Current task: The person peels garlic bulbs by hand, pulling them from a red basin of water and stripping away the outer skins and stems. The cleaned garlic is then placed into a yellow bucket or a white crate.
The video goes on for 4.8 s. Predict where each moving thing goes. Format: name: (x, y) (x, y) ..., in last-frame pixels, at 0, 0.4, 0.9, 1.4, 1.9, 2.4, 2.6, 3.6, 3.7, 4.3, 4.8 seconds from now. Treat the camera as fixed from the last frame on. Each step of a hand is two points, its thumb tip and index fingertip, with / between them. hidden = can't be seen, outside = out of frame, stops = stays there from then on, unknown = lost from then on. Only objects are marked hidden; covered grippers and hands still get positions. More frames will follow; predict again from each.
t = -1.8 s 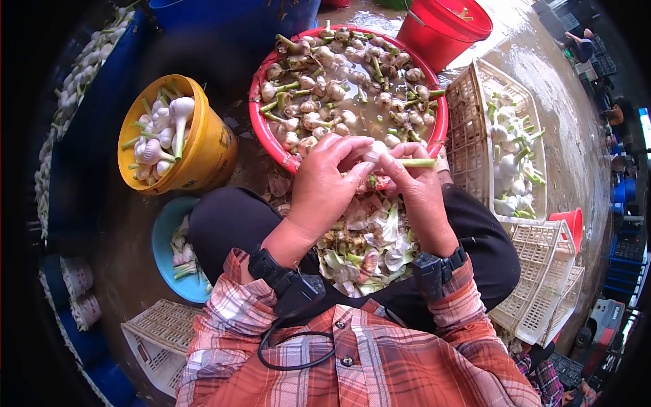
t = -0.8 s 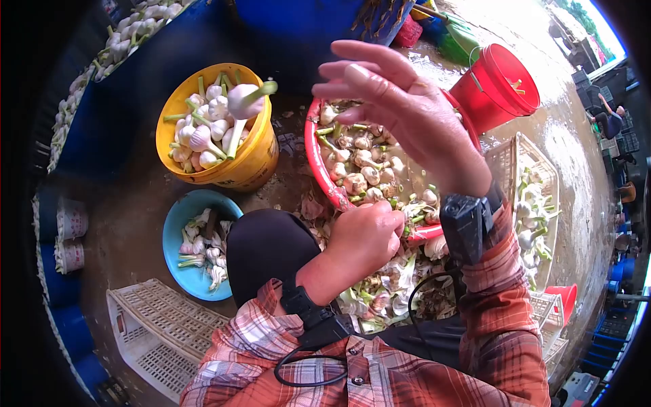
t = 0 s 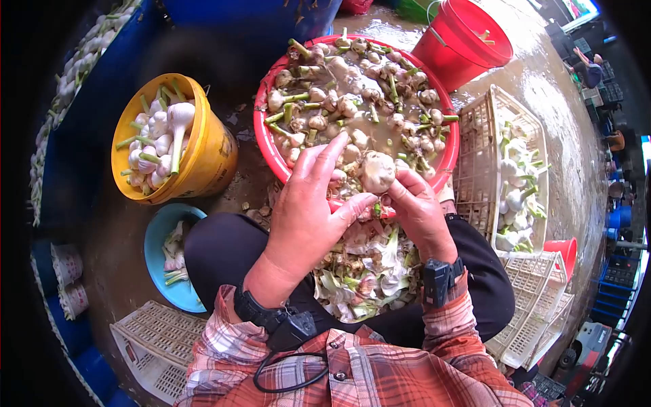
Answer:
large garlic bulb with pale green stem: (377, 172) (397, 205) (398, 208) (403, 210) (399, 205) (403, 187) (392, 172) (175, 69) (151, 100) stops
white garlic skin: hidden hidden hidden hidden hidden (334, 175) (301, 175) hidden hidden hidden hidden
left hand: (369, 200)/(344, 137) (400, 238)/(409, 217) (407, 225)/(402, 222) (403, 225)/(410, 211) (400, 219)/(393, 210) (301, 167)/(320, 148) (263, 165)/(283, 146) (304, 210)/(310, 197) (290, 201)/(298, 191) (305, 194)/(308, 173) (259, 189)/(275, 166)
right hand: (391, 181)/(381, 173) (419, 237)/(418, 207) (425, 238)/(423, 207) (409, 238)/(414, 199) (406, 229)/(416, 203) (422, 200)/(391, 185) (403, 163)/(357, 165) (169, 48)/(172, 47) (217, 37)/(223, 24) (326, 119)/(327, 112) (337, 186)/(351, 160)

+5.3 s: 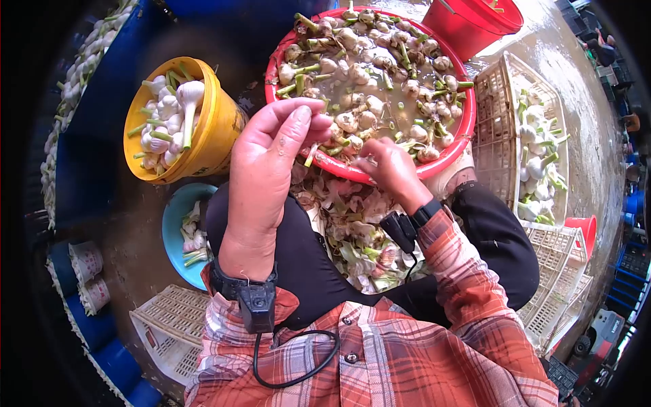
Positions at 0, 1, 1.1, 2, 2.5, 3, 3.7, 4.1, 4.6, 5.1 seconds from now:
garlic bulb with dark root end: hidden (433, 203) (444, 203) (461, 193) (445, 203) (446, 203) (444, 199) (447, 202) (441, 205) (452, 191)
left hand: (302, 112)/(317, 103) (421, 194)/(415, 191) (430, 202)/(427, 193) (372, 140)/(377, 133) (432, 201)/(434, 190) (433, 205)/(437, 193) (426, 189)/(419, 186) (435, 193)/(437, 183) (430, 196)/(434, 184) (432, 172)/(433, 173)
right hand: (360, 165)/(365, 157) (427, 217)/(432, 187) (439, 211)/(441, 186) (459, 205)/(456, 170) (442, 222)/(446, 173) (442, 219)/(446, 176) (441, 213)/(452, 182) (443, 212)/(457, 180) (443, 218)/(448, 184) (450, 202)/(463, 170)

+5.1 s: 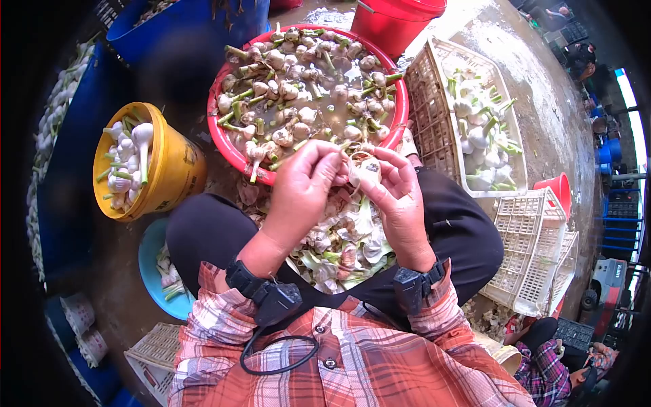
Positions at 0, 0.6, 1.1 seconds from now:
garlic bulb with dark root end: (364, 171) (382, 179) (371, 186)
left hand: (337, 157)/(341, 159) (313, 164)/(313, 157) (353, 191)/(356, 178)
right hand: (363, 182)/(377, 150) (371, 193)/(389, 151) (372, 198)/(375, 165)

